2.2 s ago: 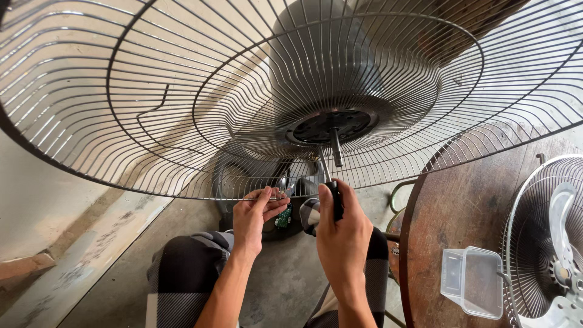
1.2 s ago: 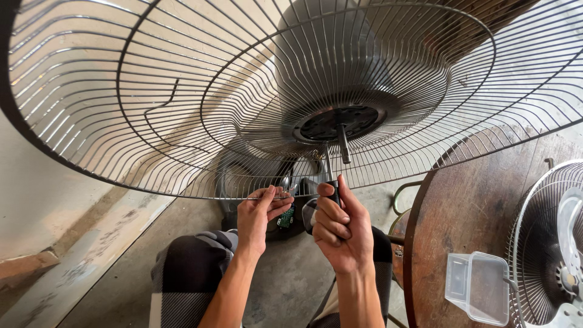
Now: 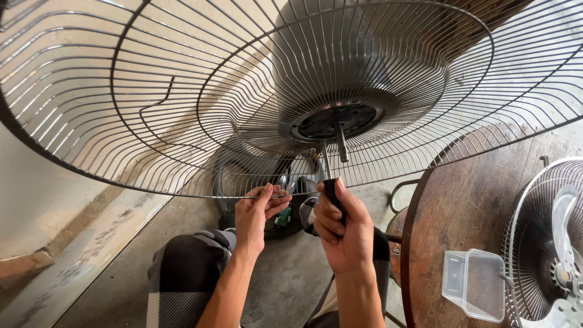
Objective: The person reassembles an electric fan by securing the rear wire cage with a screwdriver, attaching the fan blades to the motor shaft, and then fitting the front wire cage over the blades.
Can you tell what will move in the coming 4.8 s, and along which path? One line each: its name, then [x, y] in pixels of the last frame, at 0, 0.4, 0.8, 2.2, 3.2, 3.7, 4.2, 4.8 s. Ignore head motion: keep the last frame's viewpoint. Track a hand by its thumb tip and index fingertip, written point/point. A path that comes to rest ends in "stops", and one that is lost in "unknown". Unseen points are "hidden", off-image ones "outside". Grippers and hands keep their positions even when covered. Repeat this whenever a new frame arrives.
right hand: [345, 182]/[322, 189] [341, 181]/[319, 189] [319, 189]/[324, 187] [342, 181]/[314, 192] [341, 180]/[320, 188] [322, 187]/[324, 186] [331, 184]/[314, 190] [340, 180]/[333, 196]

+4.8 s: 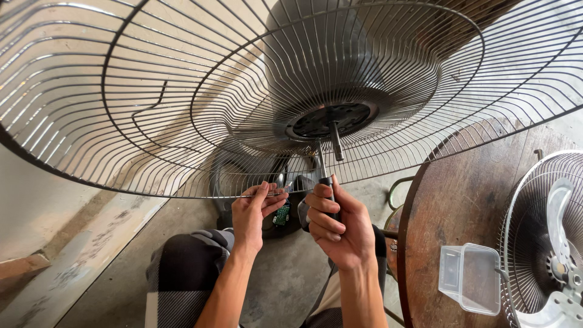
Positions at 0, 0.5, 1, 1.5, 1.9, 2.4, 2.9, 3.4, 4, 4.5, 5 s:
black-handled screwdriver: [326, 183] [323, 188] [325, 194] [355, 199] [428, 163] [431, 122] [429, 124] [430, 128] [431, 128] [431, 148] [487, 280]
clear plastic container: [470, 278] [470, 278] [470, 278] [470, 278] [470, 278] [470, 278] [470, 278] [470, 278] [470, 278] [470, 278] [483, 285]
black wire fan cage with motor: [332, 120] [329, 128] [328, 133] [329, 131] [320, 134] [317, 132] [314, 134] [316, 136] [317, 135] [314, 130] [314, 130]
left hand: [264, 183]/[274, 187] [263, 183]/[273, 188] [264, 182]/[274, 189] [263, 182]/[270, 188] [242, 197]/[237, 193] [287, 138]/[293, 87] [282, 140]/[293, 83] [284, 143]/[295, 85] [287, 142]/[293, 88] [293, 148]/[294, 97] [384, 260]/[398, 232]
right hand: [338, 177]/[331, 194] [337, 181]/[320, 199] [338, 187]/[320, 205] [358, 197]/[341, 199] [381, 154]/[415, 146] [371, 115]/[418, 109] [374, 120]/[417, 111] [374, 123]/[419, 113] [375, 125]/[421, 114] [387, 144]/[419, 134] [465, 266]/[469, 260]

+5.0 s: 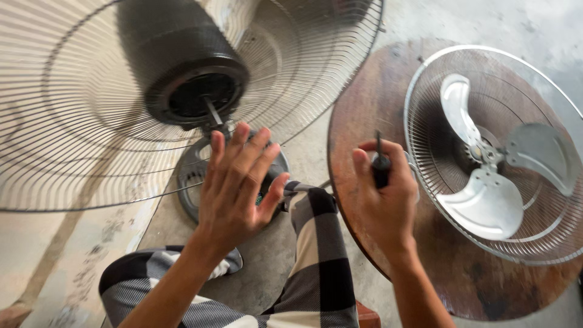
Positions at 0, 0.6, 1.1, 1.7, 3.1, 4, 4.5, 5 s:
black-handled screwdriver: [380, 161] [440, 213] [416, 207] [392, 196] [428, 195] [293, 144] [240, 102] [225, 87]
clear plastic container: [397, 181] [410, 176] [396, 191] [393, 195] [396, 189] [368, 184] stops
small metal screw: hidden hidden hidden hidden hidden [255, 143] [204, 93] [190, 79]
left hand: [288, 175]/[275, 143] [397, 213]/[401, 185] [381, 220]/[385, 200] [378, 224]/[386, 204] [381, 226]/[386, 185] [253, 147]/[250, 130] [182, 106]/[150, 101] [173, 91]/[129, 85]
right hand: [359, 157]/[364, 152] [426, 209]/[424, 206] [408, 208]/[407, 189] [392, 204]/[389, 177] [407, 188]/[414, 179] [264, 146]/[261, 142] [210, 96]/[210, 87] [195, 80]/[198, 72]

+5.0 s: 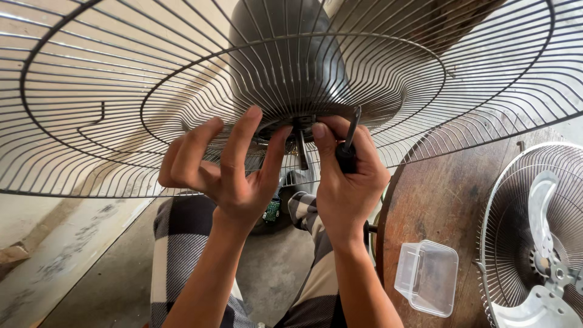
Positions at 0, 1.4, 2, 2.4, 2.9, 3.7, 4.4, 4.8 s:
black-handled screwdriver: [347, 147] [341, 154] [331, 166] [327, 176] [326, 186] [327, 185] [327, 186] [333, 180]
small metal screw: [312, 125] [307, 116] [309, 116] [313, 118] [315, 120] [315, 120] [324, 113] [322, 114]
left hand: [290, 130]/[254, 117] [304, 117]/[293, 117] [302, 117]/[291, 116] [302, 145]/[293, 136] [309, 147]/[318, 145] [314, 163]/[324, 158] [326, 175]/[327, 164] [319, 175]/[333, 161]
right hand: [318, 129]/[322, 120] [333, 161]/[329, 135] [323, 177]/[326, 143] [328, 177]/[311, 155] [342, 173]/[317, 174] [342, 222]/[316, 204] [319, 248]/[334, 219] [341, 237]/[338, 219]

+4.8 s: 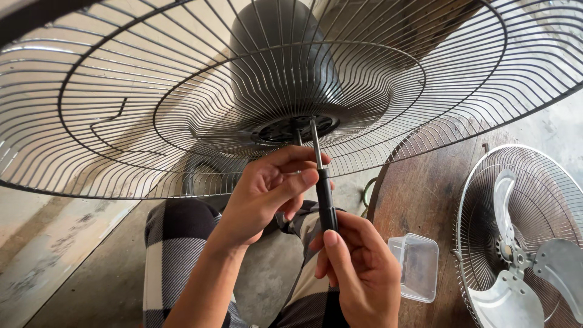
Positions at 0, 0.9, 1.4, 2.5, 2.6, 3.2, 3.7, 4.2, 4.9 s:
left hand: [311, 174]/[324, 161] [310, 174]/[323, 158] [318, 176]/[319, 157] [311, 179]/[320, 153] [312, 175]/[320, 149] [312, 178]/[325, 154] [322, 177]/[319, 152] stops
right hand: [330, 234]/[327, 217] [328, 233]/[315, 224] [315, 240]/[320, 227] [343, 226]/[317, 240] [341, 226]/[312, 243] [344, 230]/[317, 242] [322, 236]/[318, 232] [321, 236]/[320, 228] [324, 235]/[322, 229]

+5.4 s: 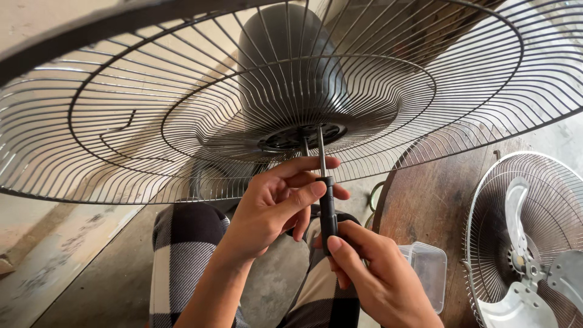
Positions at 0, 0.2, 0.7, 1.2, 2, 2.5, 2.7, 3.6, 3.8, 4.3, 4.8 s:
black-handled screwdriver: [326, 188] [324, 187] [323, 187] [318, 185] [314, 185] [315, 186] [319, 185] stops
left hand: [320, 185]/[335, 167] [322, 185]/[331, 164] [313, 188]/[325, 161] [317, 185]/[319, 161] [322, 189]/[317, 163] [313, 187]/[322, 163] [323, 189]/[322, 163] [312, 183]/[322, 164] [313, 188]/[328, 171] [310, 179]/[319, 168] [316, 186]/[322, 169]
right hand: [331, 239]/[329, 252] [337, 243]/[327, 241] [329, 240]/[316, 241] [312, 250]/[319, 238] [315, 249]/[325, 237] [332, 245]/[321, 239] [315, 248]/[319, 242] [331, 244]/[317, 248] [334, 237]/[316, 246] [329, 245]/[318, 245] [320, 252]/[330, 243]

